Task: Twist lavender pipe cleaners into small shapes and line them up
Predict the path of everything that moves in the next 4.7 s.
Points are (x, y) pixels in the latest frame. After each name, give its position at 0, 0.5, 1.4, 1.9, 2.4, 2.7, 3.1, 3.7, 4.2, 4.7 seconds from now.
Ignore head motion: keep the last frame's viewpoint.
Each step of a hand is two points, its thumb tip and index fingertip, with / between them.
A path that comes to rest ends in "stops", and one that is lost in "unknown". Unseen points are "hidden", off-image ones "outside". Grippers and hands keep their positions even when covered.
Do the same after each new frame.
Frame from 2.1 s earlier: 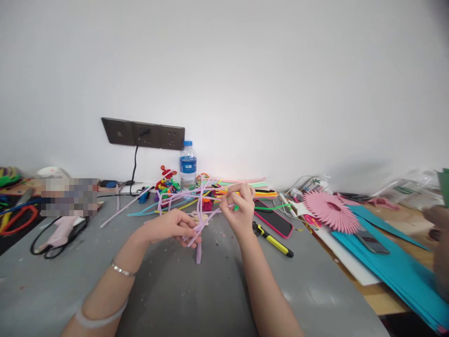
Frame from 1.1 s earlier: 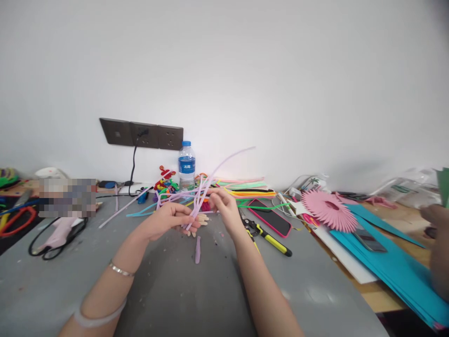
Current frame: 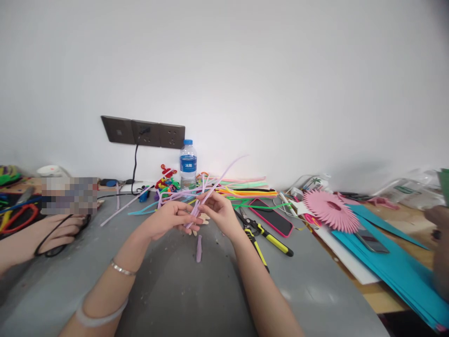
bunch of lavender pipe cleaners: (198, 204) (199, 202) (200, 206) (196, 205) (192, 200) (198, 204) (196, 204) (166, 180) (179, 183) (180, 182)
lavender pipe cleaner: hidden hidden hidden hidden hidden hidden hidden (186, 215) (186, 214) (197, 204)
left hand: (200, 219)/(202, 217) (200, 220)/(202, 222) (199, 224)/(205, 221) (194, 224)/(201, 218) (191, 220)/(197, 214) (195, 227)/(203, 220) (192, 227)/(202, 219) (164, 206)/(165, 204) (176, 202)/(177, 201) (175, 203)/(175, 202)
right hand: (199, 206)/(199, 201) (211, 194)/(211, 191) (213, 196)/(203, 192) (206, 202)/(201, 203) (200, 204)/(198, 209) (209, 200)/(207, 201) (203, 203)/(199, 191) (219, 194)/(213, 192) (212, 213)/(207, 211) (215, 205)/(211, 206)

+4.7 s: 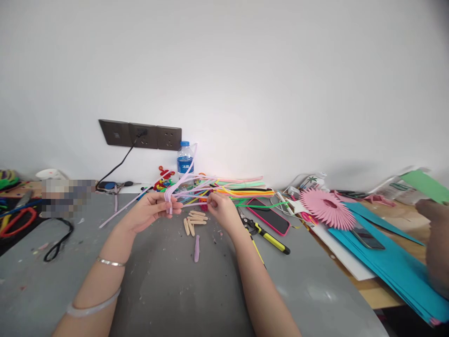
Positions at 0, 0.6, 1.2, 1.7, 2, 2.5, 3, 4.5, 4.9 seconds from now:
bunch of lavender pipe cleaners: (177, 183) (172, 176) (193, 196) (198, 199) (199, 199) (199, 201) (198, 199) (190, 200) (182, 195)
lavender pipe cleaner: (194, 204) (218, 168) (219, 190) (230, 168) (241, 171) (250, 173) (226, 157) hidden hidden
left hand: (172, 204)/(173, 202) (171, 199)/(171, 196) (195, 213)/(198, 213) (202, 219)/(205, 219) (202, 221)/(205, 222) (202, 224)/(203, 224) (200, 222)/(203, 221) (191, 229)/(201, 217) (185, 220)/(193, 210)
right hand: (212, 205)/(209, 207) (243, 182)/(238, 193) (212, 193)/(205, 189) (199, 205)/(207, 208) (201, 204)/(211, 205) (201, 205)/(212, 205) (220, 193)/(215, 186) (208, 198)/(203, 198) (198, 205)/(193, 207)

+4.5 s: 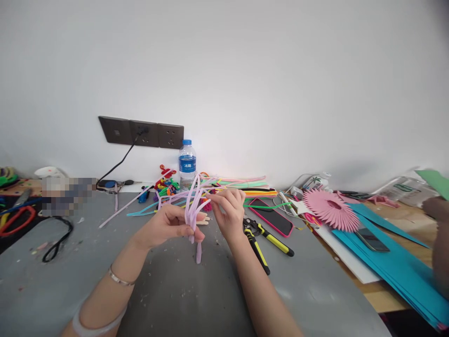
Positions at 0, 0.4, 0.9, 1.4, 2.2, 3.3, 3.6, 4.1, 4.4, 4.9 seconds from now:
bunch of lavender pipe cleaners: (193, 200) (184, 195) (183, 192) (191, 197) (217, 190) (230, 201) (226, 188) (219, 191) (214, 189) (215, 191)
lavender pipe cleaner: hidden hidden hidden hidden hidden (175, 158) (182, 143) (203, 186) (208, 187) (216, 187)
left hand: (194, 231)/(204, 219) (188, 221)/(196, 210) (186, 219)/(193, 209) (193, 219)/(199, 214) (195, 220)/(200, 220) (149, 181)/(158, 176) (146, 181)/(149, 175) (181, 195)/(183, 194) (185, 198)/(189, 194) (191, 199)/(189, 192)
right hand: (211, 198)/(205, 198) (200, 205)/(195, 208) (199, 206)/(195, 208) (214, 195)/(212, 188) (208, 197)/(201, 201) (230, 208)/(224, 223) (223, 186)/(217, 195) (207, 195)/(209, 202) (200, 206)/(198, 204) (204, 197)/(203, 201)

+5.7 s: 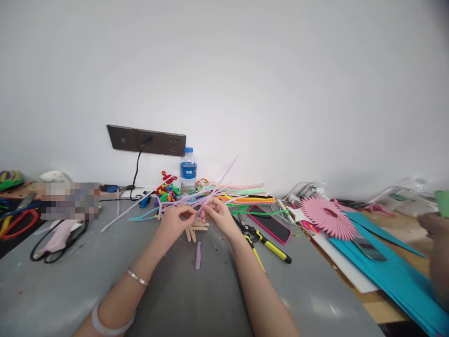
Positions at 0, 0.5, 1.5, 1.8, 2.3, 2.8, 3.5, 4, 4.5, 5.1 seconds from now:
lavender pipe cleaner: (217, 185) (213, 194) (223, 211) (219, 215) (223, 225) (227, 229) (223, 203) (222, 200) (219, 194) (219, 193)
left hand: (194, 215)/(198, 218) (197, 213)/(199, 211) (194, 205)/(193, 204) (192, 203)/(188, 201) (194, 206)/(190, 203) (196, 206)/(192, 205) (198, 210)/(193, 211) (203, 227)/(195, 228) (205, 222)/(201, 222) (199, 220)/(198, 227)
right hand: (203, 206)/(206, 209) (208, 202)/(208, 207) (200, 205)/(202, 213) (194, 209)/(196, 208) (195, 211)/(195, 213) (198, 210)/(195, 211) (201, 212)/(200, 211) (201, 223)/(201, 224) (203, 214)/(205, 211) (202, 210)/(205, 210)

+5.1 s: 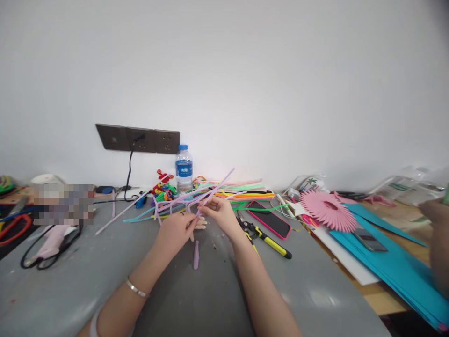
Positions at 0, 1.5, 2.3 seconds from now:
bunch of lavender pipe cleaners: (207, 199) (198, 197) (201, 198)
lavender pipe cleaner: (215, 190) (211, 219) hidden
left hand: (196, 219)/(196, 226) (192, 205)/(192, 205) (195, 211)/(192, 214)

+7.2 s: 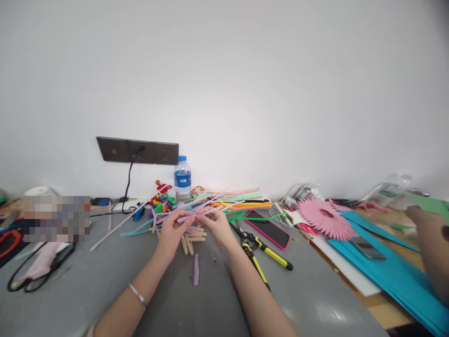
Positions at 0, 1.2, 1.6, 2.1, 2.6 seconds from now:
left hand: (194, 218)/(193, 217) (188, 218)/(184, 217) (188, 218)/(185, 216) (189, 218)/(185, 217) (192, 220)/(183, 221)
right hand: (197, 217)/(198, 215) (192, 221)/(195, 224) stops

